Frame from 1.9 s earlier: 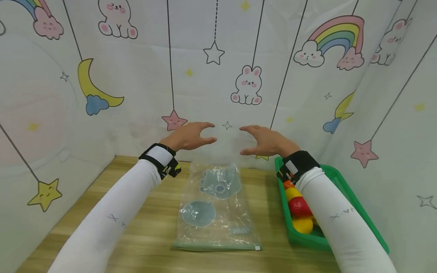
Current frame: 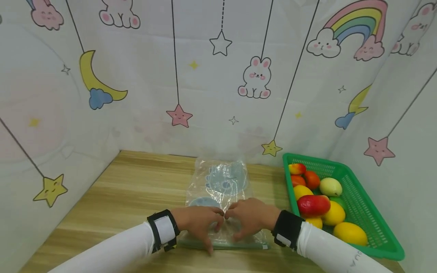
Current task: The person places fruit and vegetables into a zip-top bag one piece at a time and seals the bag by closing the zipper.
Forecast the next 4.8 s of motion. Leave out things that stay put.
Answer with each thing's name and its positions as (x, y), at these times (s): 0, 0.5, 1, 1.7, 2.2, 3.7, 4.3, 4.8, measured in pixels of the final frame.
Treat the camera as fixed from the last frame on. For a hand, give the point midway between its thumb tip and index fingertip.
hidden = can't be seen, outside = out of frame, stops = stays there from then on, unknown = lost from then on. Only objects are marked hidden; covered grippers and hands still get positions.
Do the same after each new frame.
clear zip-top bag: (222, 201) (223, 200) (224, 189) (227, 178) (231, 176) (231, 165) (233, 167) (236, 167)
left hand: (209, 239) (209, 226) (216, 200) (213, 185) (208, 175) (213, 155) stops
right hand: (226, 228) (229, 232) (233, 209) (238, 183) (242, 173) (240, 162) (241, 164) (295, 135)

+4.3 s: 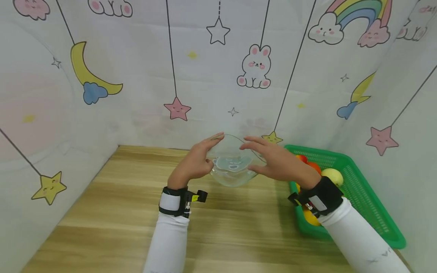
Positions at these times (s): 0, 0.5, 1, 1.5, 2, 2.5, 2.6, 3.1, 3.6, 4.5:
pale yellow pear: (332, 177) (332, 177) (332, 177) (332, 177) (332, 177) (328, 174) (327, 175) (327, 173) (333, 166) (323, 128)
right hand: (242, 158) (296, 127) (318, 145) (321, 162) (318, 170) (318, 174) (319, 175) (318, 174) (320, 163) (311, 128)

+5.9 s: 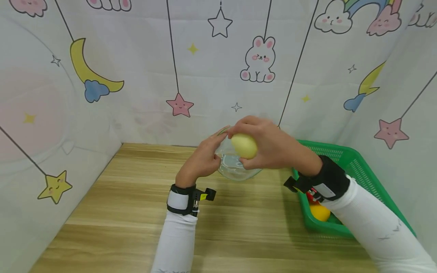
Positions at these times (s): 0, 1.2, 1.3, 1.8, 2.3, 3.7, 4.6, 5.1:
clear zip-top bag: (239, 162) (242, 154) (242, 154) (243, 155) (243, 155) (247, 154) (245, 155) (245, 156)
pale yellow pear: (244, 146) (242, 161) (243, 162) (245, 162) (232, 161) (229, 158) stops
right hand: (231, 149) (235, 165) (236, 166) (237, 167) (238, 164) (255, 129) (291, 117) (299, 125)

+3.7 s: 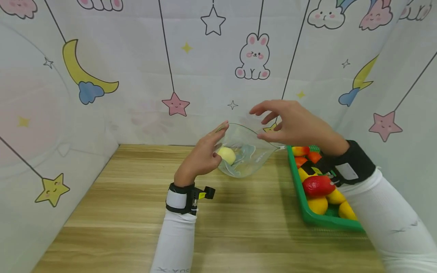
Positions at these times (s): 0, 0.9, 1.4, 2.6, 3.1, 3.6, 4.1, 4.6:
right hand: (250, 126) (287, 113) (295, 121) (291, 145) (289, 151) (288, 152) (287, 152) (293, 145)

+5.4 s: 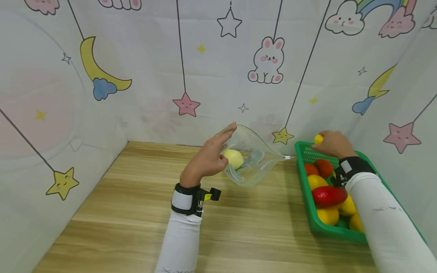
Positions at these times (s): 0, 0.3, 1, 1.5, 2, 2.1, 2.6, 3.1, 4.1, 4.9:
small red-yellow mango: (321, 140) (323, 135) (324, 116) (314, 105) (291, 104) (285, 107) (262, 122) (248, 136) (238, 154) (241, 155)
right hand: (309, 144) (313, 141) (314, 122) (303, 111) (280, 110) (274, 113) (252, 128) (240, 142) (237, 155) (238, 158)

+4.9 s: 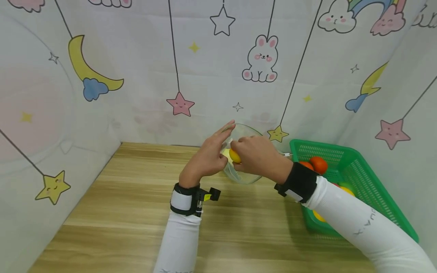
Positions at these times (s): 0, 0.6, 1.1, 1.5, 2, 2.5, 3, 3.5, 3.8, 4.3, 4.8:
small red-yellow mango: (236, 155) (240, 158) (242, 158) (241, 160) (242, 163) stops
right hand: (233, 158) (236, 160) (237, 158) (235, 157) (232, 156) (231, 148) (263, 115) (287, 109) (294, 112) (296, 120) (297, 131)

